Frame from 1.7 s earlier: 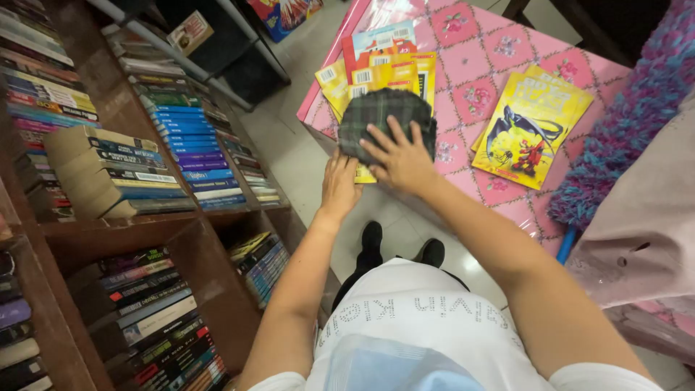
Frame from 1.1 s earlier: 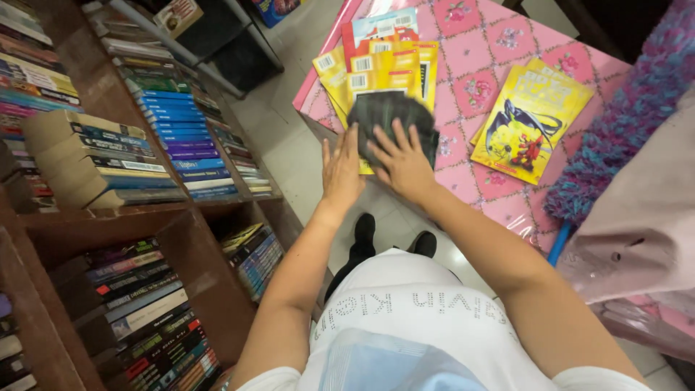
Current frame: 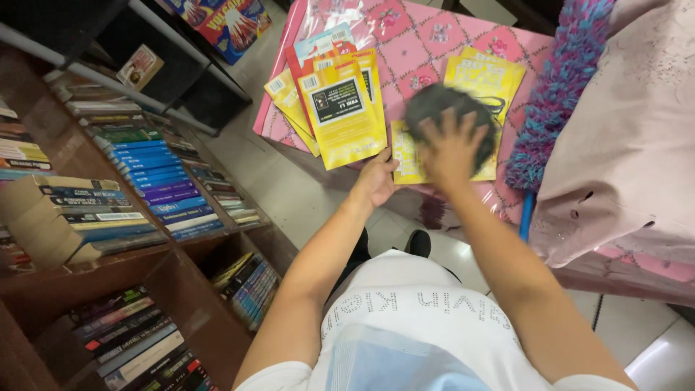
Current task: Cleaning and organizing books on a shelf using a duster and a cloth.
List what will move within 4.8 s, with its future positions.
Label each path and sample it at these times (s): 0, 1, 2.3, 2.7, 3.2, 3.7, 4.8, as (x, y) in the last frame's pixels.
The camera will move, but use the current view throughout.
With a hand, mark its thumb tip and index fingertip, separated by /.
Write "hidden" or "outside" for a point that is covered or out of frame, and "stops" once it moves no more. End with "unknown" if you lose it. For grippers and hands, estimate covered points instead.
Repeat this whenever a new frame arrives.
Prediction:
dark green plaid cloth: (450, 127) (539, 107) (351, 123) (351, 98) (400, 152) (487, 142) (413, 99)
yellow Boy vs Beast book: (434, 154) (484, 78) (486, 96) stops
yellow Boy vs Beast book: (342, 114) (342, 114) (342, 114) (329, 121) (339, 105) (456, 99) (393, 147)
left hand: (398, 158)/(405, 145) (467, 103)/(444, 60) (335, 153)/(322, 144) (344, 156)/(323, 135) (341, 151)/(322, 137) (390, 157)/(407, 138) (369, 133)/(387, 123)
right hand: (419, 149)/(424, 123) (532, 111)/(542, 100) (326, 150)/(320, 112) (316, 123)/(314, 87) (381, 167)/(364, 151) (532, 82)/(494, 58) (385, 146)/(384, 105)

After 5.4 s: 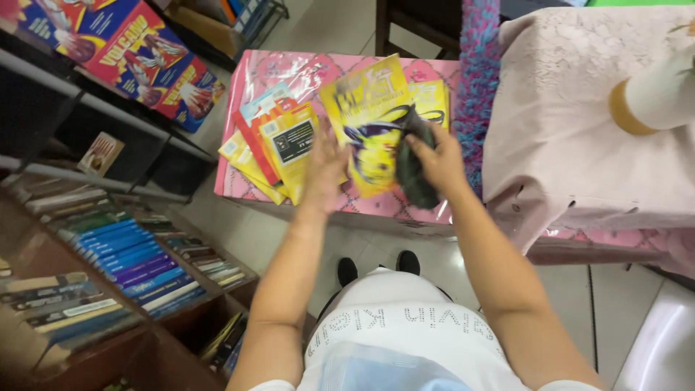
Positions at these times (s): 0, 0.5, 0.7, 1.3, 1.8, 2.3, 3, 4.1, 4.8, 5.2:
dark green plaid cloth: (416, 161) (442, 174) (485, 152) (495, 147) (412, 110) (317, 161) (328, 174) (349, 155) (411, 131) (457, 79)
yellow Boy vs Beast book: (371, 125) (389, 85) (411, 94) (419, 116) (431, 108) (431, 108) (431, 108) (431, 108) (431, 108) hidden
yellow Boy vs Beast book: (295, 150) (295, 150) (295, 150) (295, 150) (298, 153) (290, 140) (301, 145) (352, 97) (394, 92) (411, 108)
left hand: (352, 144)/(334, 116) (378, 117)/(371, 102) (396, 108)/(388, 89) (402, 134)/(384, 115) (312, 180)/(275, 167) (314, 197)/(287, 183) (304, 189)/(295, 173) (322, 146)/(325, 120) (358, 133)/(362, 111) (380, 132)/(370, 119)
right hand: (407, 140)/(411, 130) (439, 169)/(443, 140) (485, 155)/(513, 123) (498, 147)/(521, 117) (430, 94)/(414, 84) (307, 184)/(298, 154) (321, 207)/(311, 164) (354, 176)/(365, 131) (402, 136)/(420, 111) (454, 79)/(471, 53)

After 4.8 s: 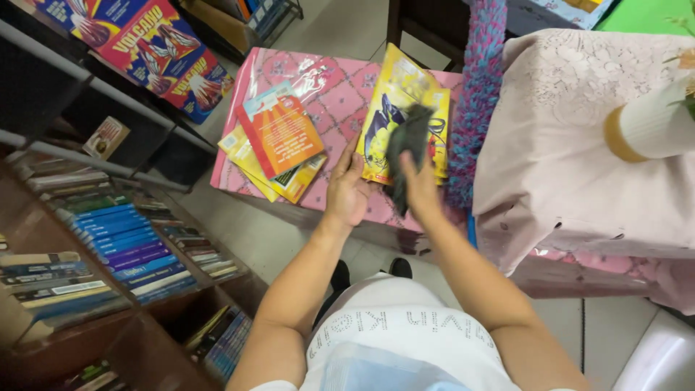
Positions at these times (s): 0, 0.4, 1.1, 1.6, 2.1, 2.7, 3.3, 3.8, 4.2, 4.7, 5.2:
dark green plaid cloth: (409, 152) (459, 107) (366, 122) (303, 121) (312, 132) (366, 139) (348, 136) (358, 135) (395, 128) (444, 135) (491, 151)
blue and red Question a Day diary: (280, 131) (280, 131) (276, 128) (235, 114) (235, 114) (308, 118) (380, 112) (386, 109) (358, 143) (388, 141) (426, 118)
yellow Boy vs Beast book: (395, 114) (412, 129) (440, 134) (440, 134) (440, 134) (440, 134) (440, 134) (440, 134) (440, 134) (440, 134) hidden
left hand: (356, 152)/(362, 129) (379, 150)/(370, 136) (287, 155)/(250, 143) (295, 162)/(263, 140) (292, 162)/(262, 139) (337, 175)/(325, 137) (331, 149)/(338, 129) (322, 140)/(336, 128) (323, 141)/(333, 131) (354, 117)/(348, 103) (382, 155)/(376, 130)
right hand: (400, 157)/(420, 133) (455, 107)/(474, 84) (363, 121)/(376, 93) (285, 140)/(281, 112) (290, 148)/(297, 121) (371, 134)/(367, 137) (334, 157)/(337, 121) (348, 155)/(342, 120) (393, 141)/(398, 112) (436, 145)/(442, 126) (488, 153)/(500, 134)

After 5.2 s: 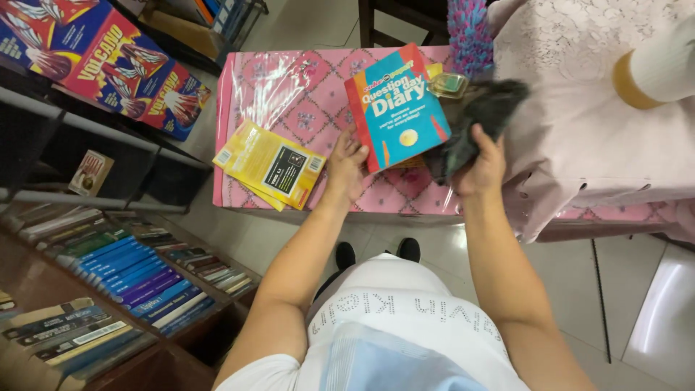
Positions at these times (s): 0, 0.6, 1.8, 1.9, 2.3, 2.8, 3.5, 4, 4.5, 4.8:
dark green plaid cloth: (476, 125) (543, 112) (353, 155) (352, 165) (346, 151) (343, 155) (429, 118) (376, 113) (329, 170) (357, 154)
blue and red Question a Day diary: (397, 109) (417, 114) (405, 114) stops
yellow Boy vs Beast book: (270, 164) (270, 164) (323, 133) (327, 131) (327, 131) (327, 131) (334, 151) (325, 159) (317, 156) (279, 161)
left hand: (366, 149)/(356, 124) (390, 146)/(381, 115) (316, 160)/(294, 131) (322, 152)/(302, 127) (312, 162)/(305, 128) (307, 161)/(298, 127) (335, 192)/(334, 169) (306, 189)/(305, 178) (305, 196)/(297, 180) (270, 190)/(261, 180)
right hand: (473, 128)/(482, 105) (534, 123)/(570, 99) (348, 179)/(334, 148) (338, 192)/(332, 160) (322, 172)/(323, 136) (320, 180)/(321, 138) (432, 126)/(428, 117) (369, 114)/(377, 87) (317, 195)/(301, 169) (340, 171)/(337, 139)

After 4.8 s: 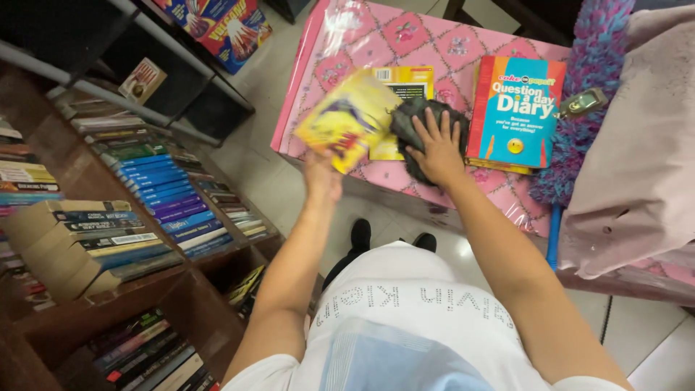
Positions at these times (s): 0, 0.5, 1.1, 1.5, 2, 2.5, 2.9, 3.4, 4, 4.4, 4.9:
dark green plaid cloth: (430, 136) (446, 134) (424, 120) (434, 83) (403, 136) (432, 121) stops
blue and red Question a Day diary: (517, 112) (517, 112) (517, 112) (517, 112) (517, 112) (517, 112) (517, 112) (517, 112) (517, 112) (517, 112) (535, 107)
yellow Boy vs Beast book: (347, 121) (319, 117) (319, 117) (319, 117) (319, 117) (319, 117) (319, 117) (326, 81) hidden hidden hidden
yellow Boy vs Beast book: (402, 98) (402, 98) (391, 148) (369, 134) (361, 137) (323, 103) (334, 105) (385, 81) (610, 77) outside outside
left hand: (330, 148)/(323, 135) (398, 190)/(377, 151) (373, 185)/(382, 167) (360, 174)/(365, 179) (354, 173)/(353, 162) (304, 77)/(276, 48) (333, 133)/(300, 105) (361, 115)/(349, 95) (467, 126)/(452, 96) (473, 128)/(458, 124) (472, 125)/(461, 123)
right hand: (407, 148)/(415, 114) (439, 131)/(437, 125) (400, 131)/(404, 102) (432, 74)/(451, 47) (383, 161)/(381, 127) (358, 123)/(357, 110) (358, 129)/(360, 130) (394, 120)/(399, 103) (549, 130)/(565, 120) (664, 130)/outside (659, 109)/outside

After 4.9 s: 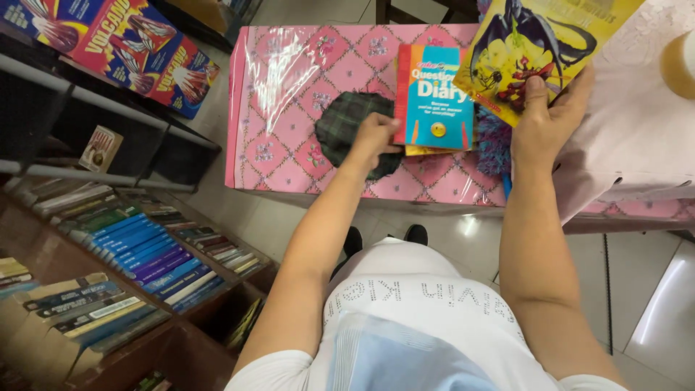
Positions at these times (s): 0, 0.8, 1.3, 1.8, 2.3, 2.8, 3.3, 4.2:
blue and red Question a Day diary: (435, 97) (436, 55) (275, 117) stops
yellow Boy vs Beast book: (538, 46) (563, 45) (429, 100) (427, 105) (416, 123) (416, 125) (446, 148) (439, 146)
left hand: (398, 123)/(390, 123) (400, 100)/(404, 93) (252, 153)/(249, 141) (385, 129)/(370, 108) (405, 122)/(387, 116) (404, 137)/(393, 103) (433, 165)/(414, 116) (382, 153)/(356, 123)
right hand: (531, 76)/(571, 48) (552, 84)/(592, 61) (450, 114)/(463, 95) (429, 125)/(471, 95) (427, 130)/(430, 127) (436, 149)/(446, 111) (438, 162)/(450, 141) (427, 166)/(441, 144)

